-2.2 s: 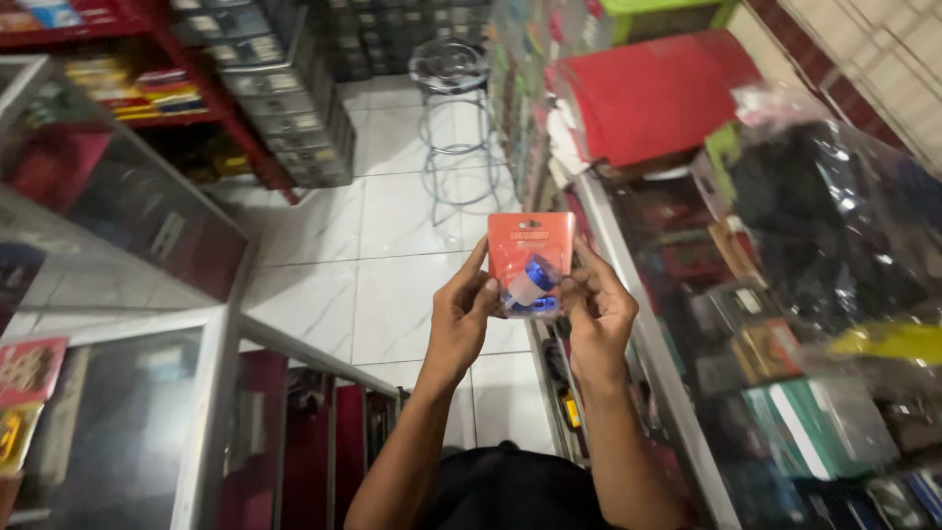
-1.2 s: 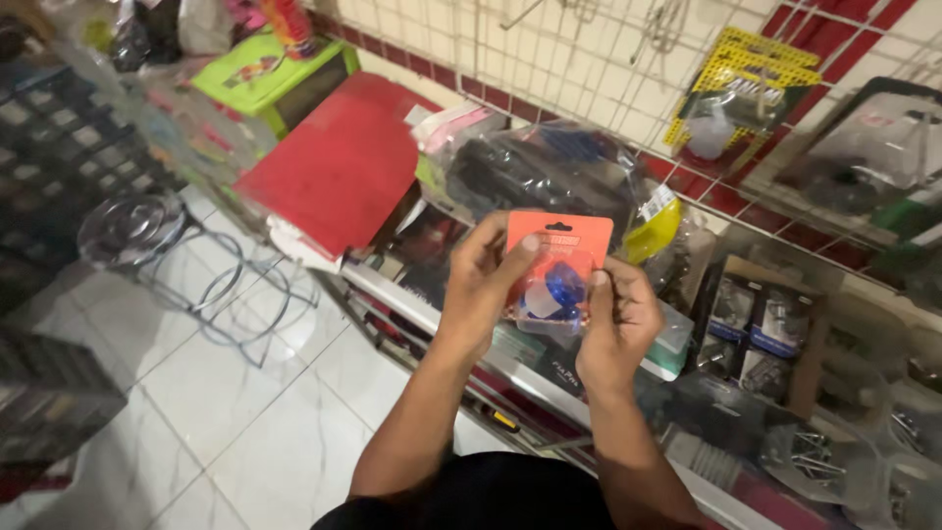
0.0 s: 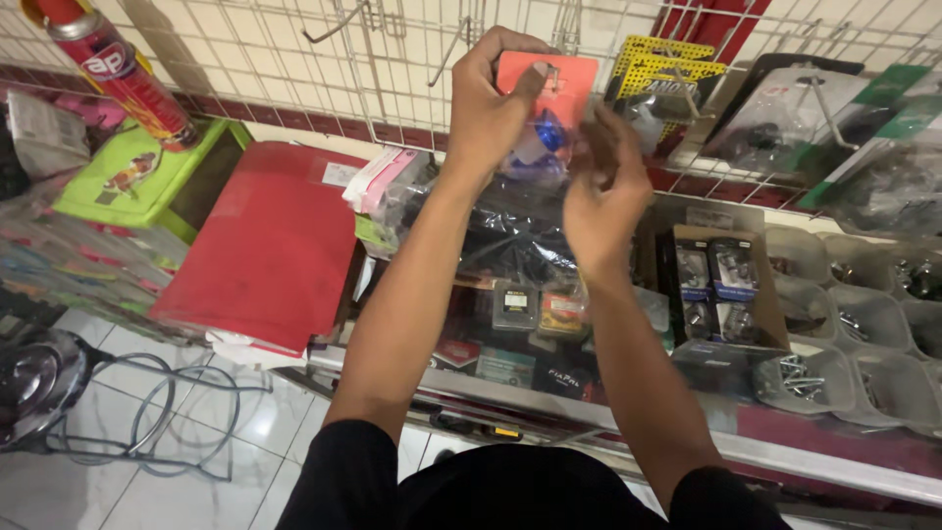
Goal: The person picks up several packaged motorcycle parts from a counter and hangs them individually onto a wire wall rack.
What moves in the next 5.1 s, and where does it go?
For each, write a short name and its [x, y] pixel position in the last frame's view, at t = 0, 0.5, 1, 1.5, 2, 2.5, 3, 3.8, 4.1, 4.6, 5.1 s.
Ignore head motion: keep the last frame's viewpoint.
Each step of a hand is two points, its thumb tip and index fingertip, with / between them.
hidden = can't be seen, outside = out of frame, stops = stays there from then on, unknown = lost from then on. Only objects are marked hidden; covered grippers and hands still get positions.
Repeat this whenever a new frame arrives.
orange blister pack with blue-capped reservoir: [543, 113] [558, 55] [559, 55] [564, 51] [573, 41] [568, 58] [567, 56] [550, 62] [550, 91] [550, 91] hidden
left hand: [538, 72]/[542, 57] [544, 22]/[540, 3] [548, 37]/outside [553, 47]/[566, 9] [554, 35]/[568, 10] [557, 34]/[562, 19] [554, 37]/[564, 18] [536, 76]/[536, 48] [524, 173]/[529, 120] [505, 363]/[494, 310] outside/[411, 517]
right hand: [585, 149]/[600, 112] [554, 81]/[554, 42] [565, 81]/[568, 49] [543, 75]/[550, 45] [565, 80]/[571, 41] [544, 115]/[564, 51] [559, 119]/[566, 50] [551, 137]/[566, 71] [544, 205]/[553, 142] [529, 355]/[513, 308] [455, 513]/[421, 487]

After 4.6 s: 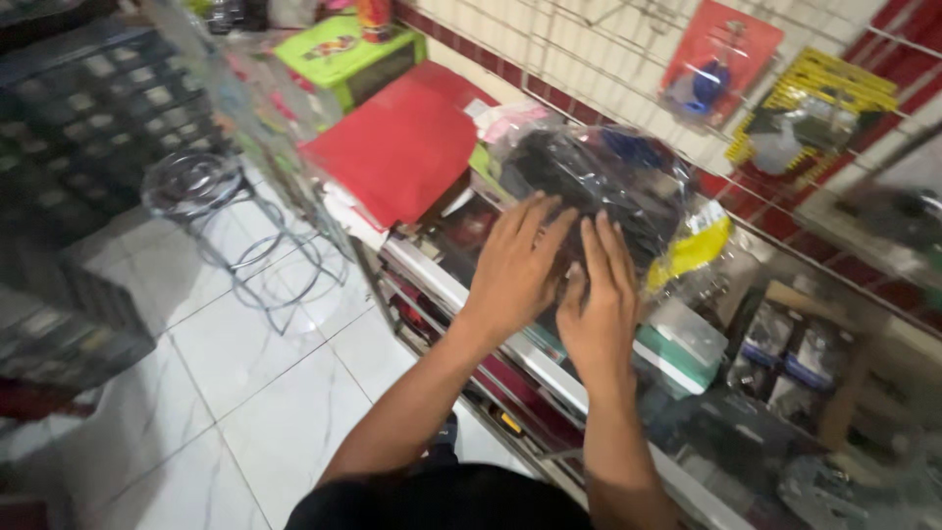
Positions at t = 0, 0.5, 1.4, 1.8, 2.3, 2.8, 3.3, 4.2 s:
left hand: [557, 267]/[570, 211] [442, 375]/[427, 337] outside outside outside outside unknown
right hand: [581, 272]/[588, 220] [459, 357]/[444, 320] outside outside outside outside outside outside

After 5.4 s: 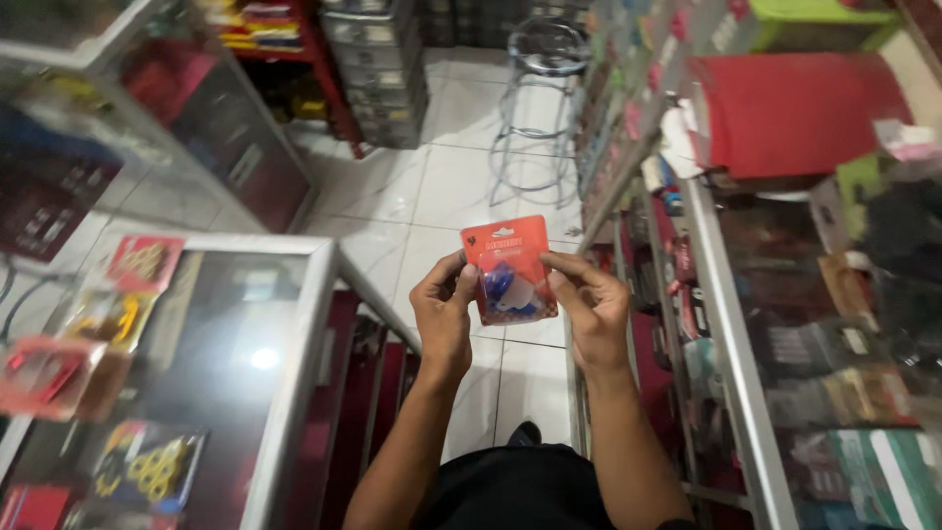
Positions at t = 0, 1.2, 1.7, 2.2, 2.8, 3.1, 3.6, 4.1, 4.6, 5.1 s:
orange blister pack with blue-capped reservoir: [509, 269] outside outside outside outside outside outside outside outside outside
left hand: [474, 265]/[478, 249] outside outside outside outside outside outside outside outside outside
right hand: [553, 278]/[547, 257] outside outside outside outside outside outside outside outside outside

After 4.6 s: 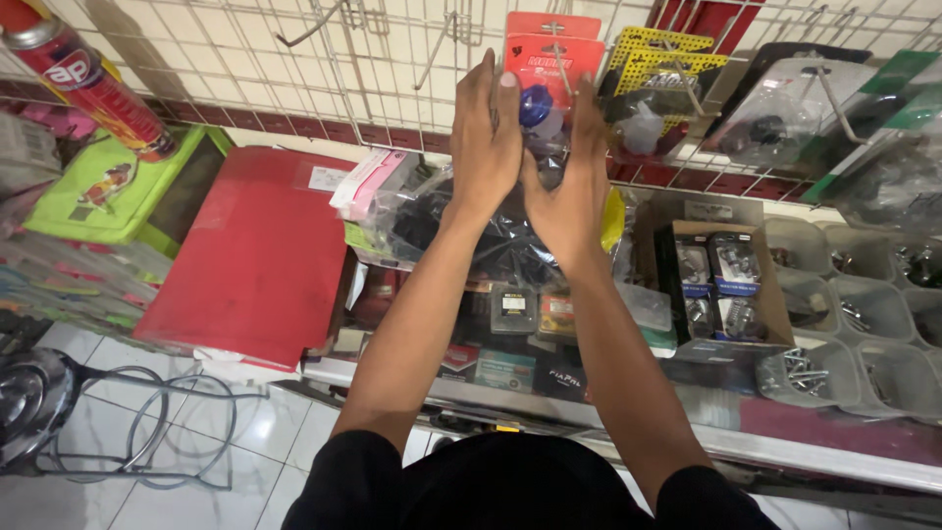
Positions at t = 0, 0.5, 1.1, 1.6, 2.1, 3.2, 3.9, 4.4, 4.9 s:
orange blister pack with blue-capped reservoir: [548, 91] [535, 113] [535, 113] hidden hidden hidden hidden hidden hidden
left hand: [509, 87]/[488, 57] [511, 144]/[468, 97] [451, 312]/[419, 271] outside outside unknown
right hand: [528, 154]/[587, 80] [529, 204]/[575, 144] [480, 334]/[464, 288] [375, 529]/[338, 489] outside unknown

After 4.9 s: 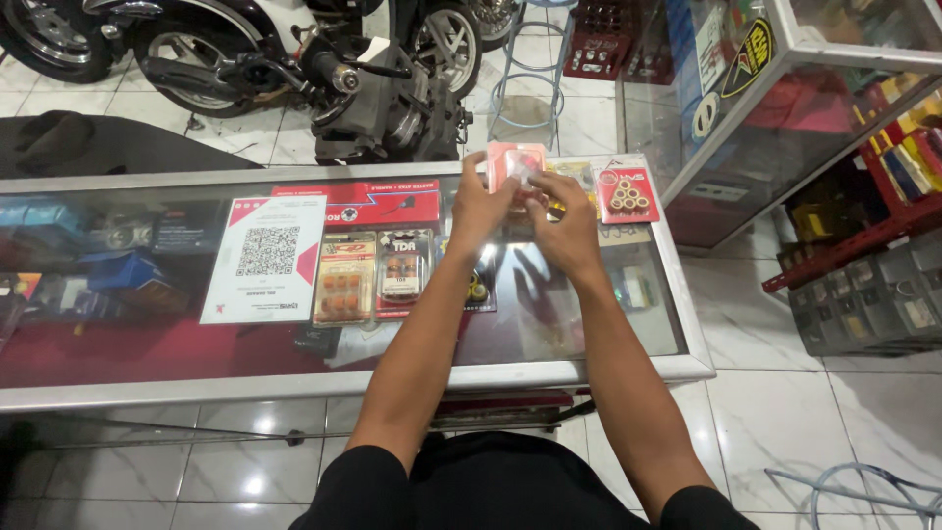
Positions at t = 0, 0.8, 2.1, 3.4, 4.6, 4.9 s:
orange blister pack with red-capped reservoir: [515, 174] [523, 312] [705, 488] outside hidden hidden
left hand: [514, 182]/[480, 157] [493, 343]/[496, 287] [656, 498]/[667, 498] outside unknown
right hand: [531, 201]/[533, 178] [538, 277]/[561, 232] [776, 484]/[768, 473] outside unknown

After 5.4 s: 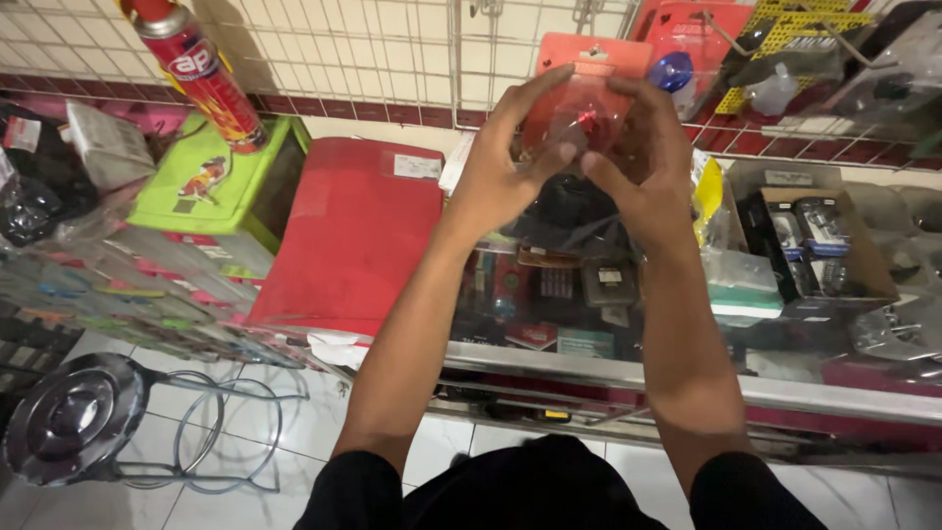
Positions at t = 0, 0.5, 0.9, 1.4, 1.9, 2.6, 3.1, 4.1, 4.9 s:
orange blister pack with red-capped reservoir: [584, 103] [601, 67] [607, 24] outside outside outside outside outside [567, 18]
left hand: [574, 153]/[564, 72] [578, 124]/[578, 42] [572, 83]/[581, 2] [572, 33]/outside outside outside outside [555, 57]/[559, 10] [423, 183]/[406, 136]
right hand: [584, 162]/[617, 88] [594, 128]/[626, 58] [609, 95]/[631, 35] [579, 45]/outside [594, 33]/outside [586, 25]/outside [577, 57]/[588, 4] [568, 83]/[580, 37] [439, 196]/[421, 155]

